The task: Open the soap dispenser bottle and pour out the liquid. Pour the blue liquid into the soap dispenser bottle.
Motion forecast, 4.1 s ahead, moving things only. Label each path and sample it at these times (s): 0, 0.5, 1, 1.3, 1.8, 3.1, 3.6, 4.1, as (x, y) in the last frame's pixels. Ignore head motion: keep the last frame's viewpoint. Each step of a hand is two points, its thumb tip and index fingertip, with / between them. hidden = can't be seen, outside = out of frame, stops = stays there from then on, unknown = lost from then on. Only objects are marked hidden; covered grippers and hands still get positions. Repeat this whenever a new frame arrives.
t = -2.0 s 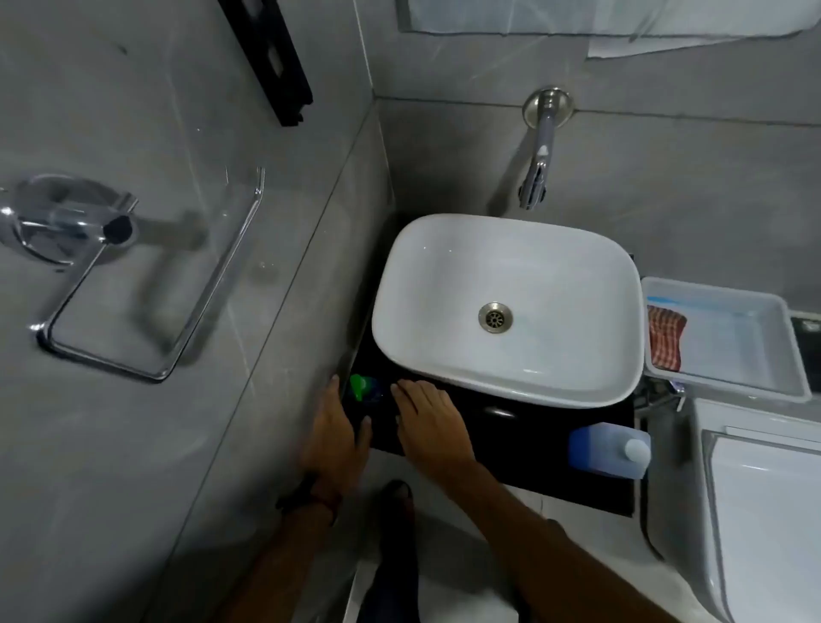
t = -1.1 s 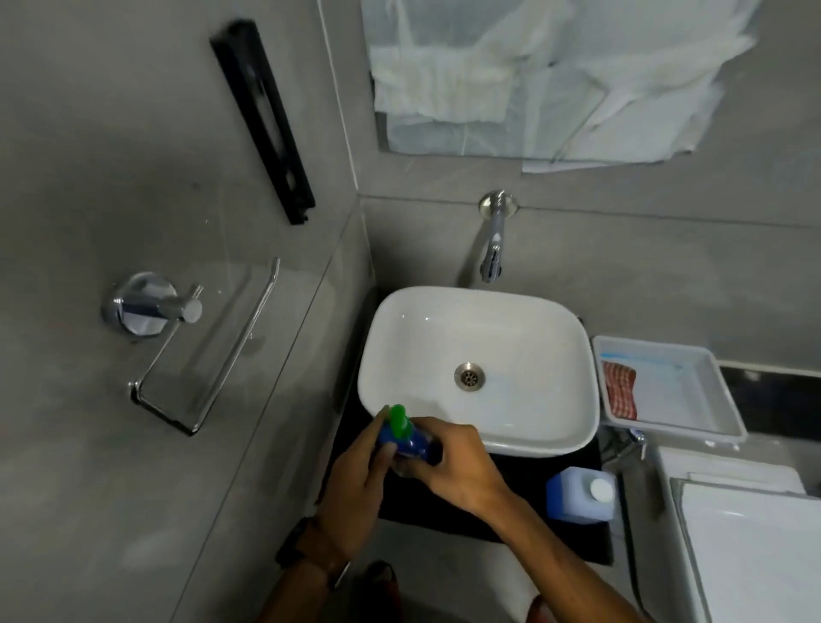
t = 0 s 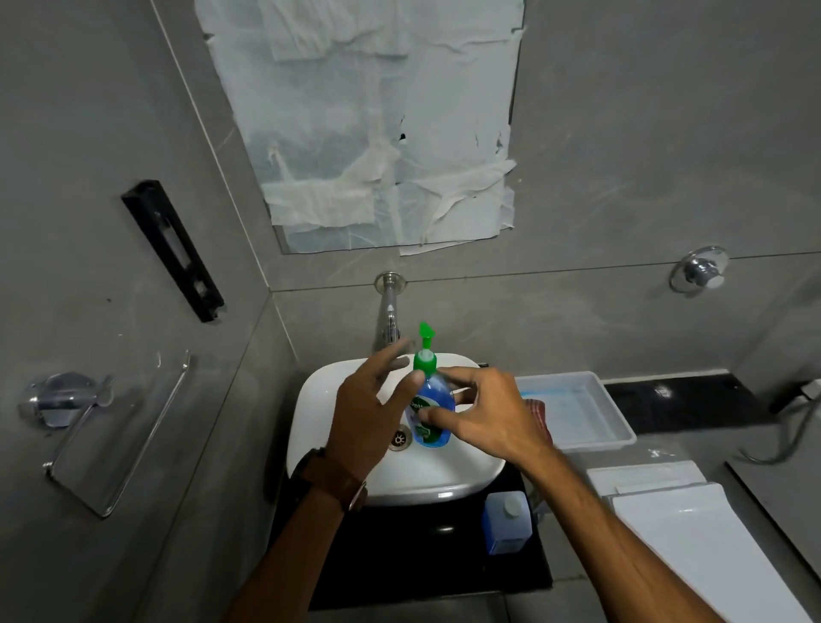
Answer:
blue soap dispenser bottle: (431, 411) (427, 419) (437, 459) (420, 500) (392, 536) stops
green pump cap with tube: (425, 353) (355, 337) (318, 509) (326, 530) (316, 527) (331, 527) stops
rectangular blue refill bottle: (507, 522) (507, 522) (507, 522) (507, 522) (507, 522) (506, 522) (511, 497) (482, 339)
small white screw cap: (513, 507) (513, 507) (513, 507) (513, 507) (513, 507) (512, 506) (514, 475) (481, 278)
left hand: (414, 374)/(406, 342) (376, 347)/(364, 331) (328, 510)/(326, 508) (336, 527)/(334, 541) (333, 521)/(329, 543) (491, 560)/(477, 514) (512, 526)/(503, 481) (464, 296)/(466, 271)
right hand: (420, 410)/(423, 374) (418, 433)/(421, 389) (430, 480)/(435, 437) (418, 529)/(417, 486) (395, 565)/(391, 529) (525, 555)/(524, 500) (511, 527)/(516, 476) (486, 360)/(492, 304)

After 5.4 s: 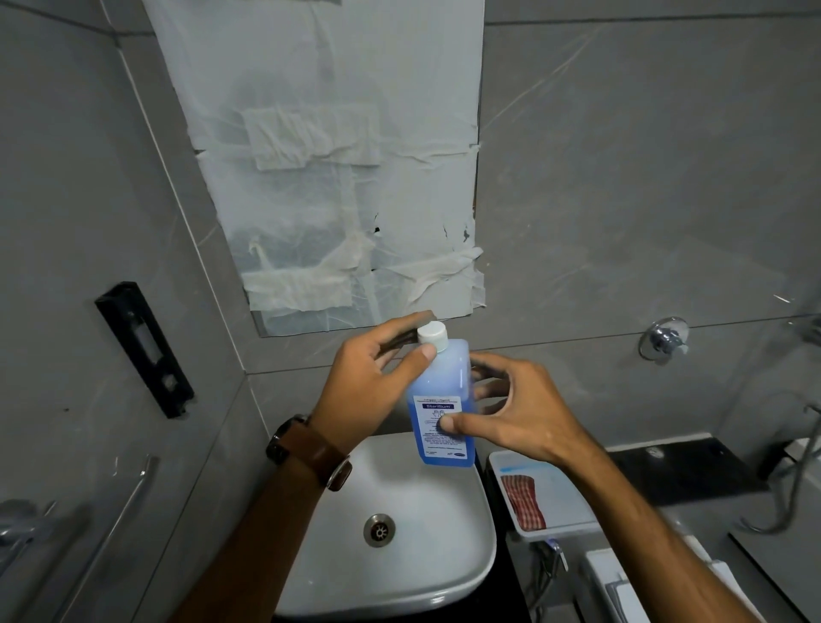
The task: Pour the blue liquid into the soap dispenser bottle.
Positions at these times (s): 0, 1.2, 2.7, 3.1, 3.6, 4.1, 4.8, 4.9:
blue soap dispenser bottle: outside outside outside (405, 491) (408, 444) stops
rectangular blue refill bottle: (443, 405) (500, 614) (500, 603) (480, 438) (475, 375) stops
small white screw cap: (432, 334) outside outside stops
left hand: (428, 347)/(429, 313) outside outside/(383, 613) (419, 506)/(408, 458) (429, 447)/(415, 412) (433, 450)/(418, 407) (432, 454)/(415, 407) (432, 453)/(422, 411)
right hand: (443, 421)/(451, 363) outside/(517, 598) outside/(507, 583) (485, 478)/(480, 411) (485, 407)/(475, 342) (489, 406)/(479, 344) stops

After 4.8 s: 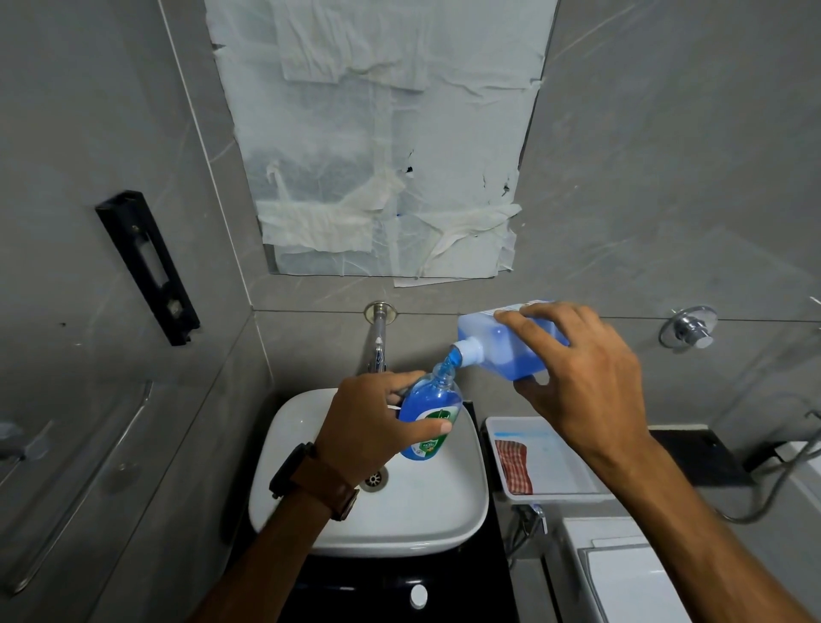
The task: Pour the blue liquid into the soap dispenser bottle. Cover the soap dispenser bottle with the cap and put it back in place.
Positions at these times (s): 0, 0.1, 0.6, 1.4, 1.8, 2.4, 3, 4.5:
blue soap dispenser bottle: (428, 416) (428, 417) (427, 419) (427, 424) (428, 426) (428, 436) (363, 590) (368, 610)
rectangular blue refill bottle: (508, 342) (508, 341) (511, 338) (514, 338) (515, 340) (494, 392) (488, 567) (466, 589)
left hand: (452, 423)/(437, 371) (451, 422)/(445, 377) (450, 426)/(438, 375) (453, 430)/(444, 386) (452, 434)/(446, 390) (449, 448)/(445, 403) (371, 620)/(365, 573) (294, 568)/(278, 594)
right hand: (515, 380)/(518, 312) (516, 380)/(518, 312) (520, 375)/(521, 311) (523, 374)/(523, 309) (523, 378)/(524, 312) (500, 433)/(498, 358) (483, 610)/(495, 541) outside/(363, 584)

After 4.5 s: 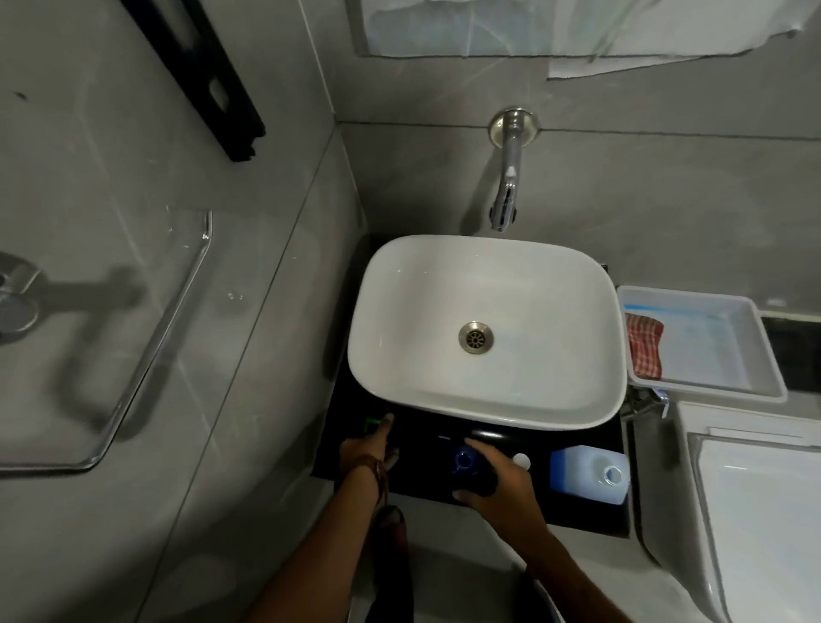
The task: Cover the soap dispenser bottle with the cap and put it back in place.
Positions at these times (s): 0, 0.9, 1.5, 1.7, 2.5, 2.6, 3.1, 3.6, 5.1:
blue soap dispenser bottle: (468, 466) (534, 433) (546, 408) (548, 397) (556, 386) (553, 387) (507, 409) (397, 444) (349, 437)
green pump cap with tube: (376, 423) (438, 364) (548, 386) (562, 370) (597, 358) (592, 361) (506, 366) (379, 426) (335, 431)
left hand: (394, 415)/(379, 432) (463, 398)/(443, 368) (556, 419)/(542, 377) (559, 396)/(557, 353) (585, 385)/(575, 342) (588, 394)/(571, 344) (500, 390)/(508, 348) (365, 452)/(362, 430) (519, 489)/(515, 467)
right hand: (455, 501)/(464, 444) (514, 453)/(520, 422) (524, 425)/(538, 372) (522, 413)/(544, 360) (535, 397)/(560, 347) (533, 396)/(556, 348) (483, 421)/(502, 364) (383, 470)/(384, 433) (590, 551)/(591, 545)

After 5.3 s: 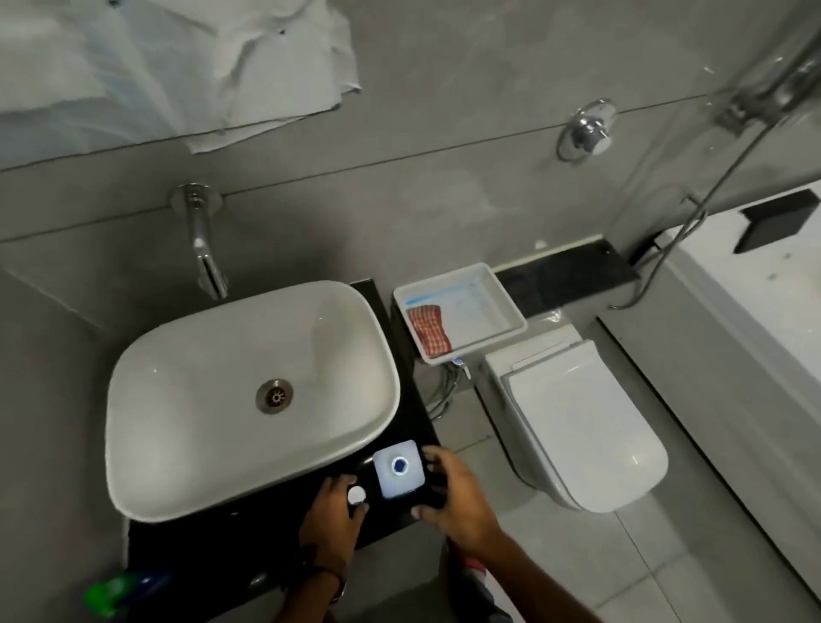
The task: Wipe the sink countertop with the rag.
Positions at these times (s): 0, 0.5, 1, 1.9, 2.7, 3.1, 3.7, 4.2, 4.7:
rectangular blue refill bottle: (399, 469) (402, 470) (357, 349) (354, 309) (388, 463) (384, 482) (411, 465) (496, 297) (483, 277)
small white screw cap: (357, 495) (351, 483) (314, 269) (330, 189) (380, 453) (382, 478) (411, 456) (504, 278) (490, 259)
left hand: (365, 506)/(356, 483) (360, 497)/(355, 473) (321, 283)/(323, 238) (264, 185)/(250, 125) (364, 497)/(357, 463) (369, 516)/(361, 481) (399, 493)/(389, 458) (491, 309)/(485, 298) (481, 277)/(478, 272)
right hand: (417, 516)/(424, 460) (403, 502)/(412, 446) (341, 387)/(363, 278) (340, 359)/(373, 215) (390, 500)/(392, 436) (389, 517)/(396, 455) (426, 492)/(417, 449) (512, 310)/(508, 296) (496, 285)/(493, 281)

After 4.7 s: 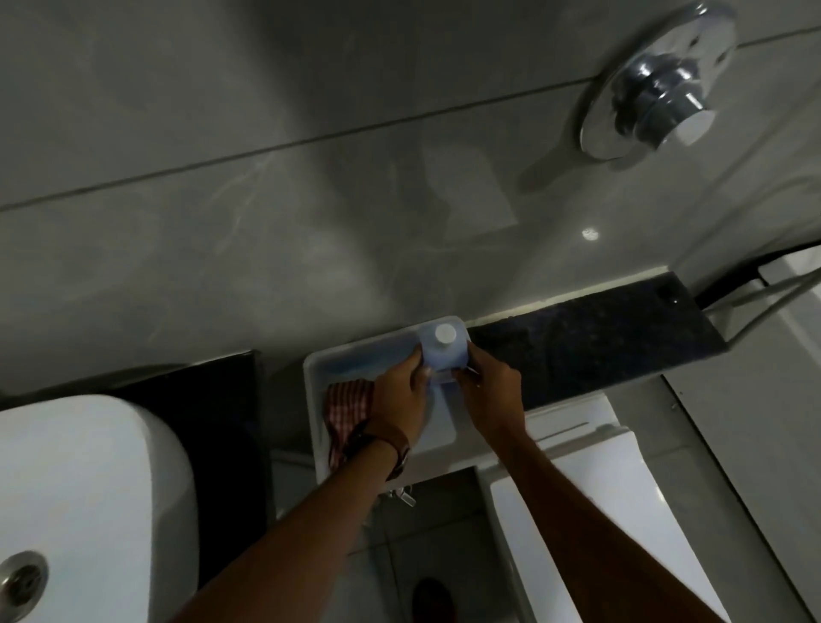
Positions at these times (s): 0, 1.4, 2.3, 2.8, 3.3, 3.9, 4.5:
red checkered rag: (346, 414) (347, 408) outside outside outside outside outside
left hand: (427, 363)/(429, 349) (326, 467)/(303, 434) outside outside outside outside outside
right hand: (459, 369)/(457, 361) (343, 430)/(348, 417) outside outside outside outside outside

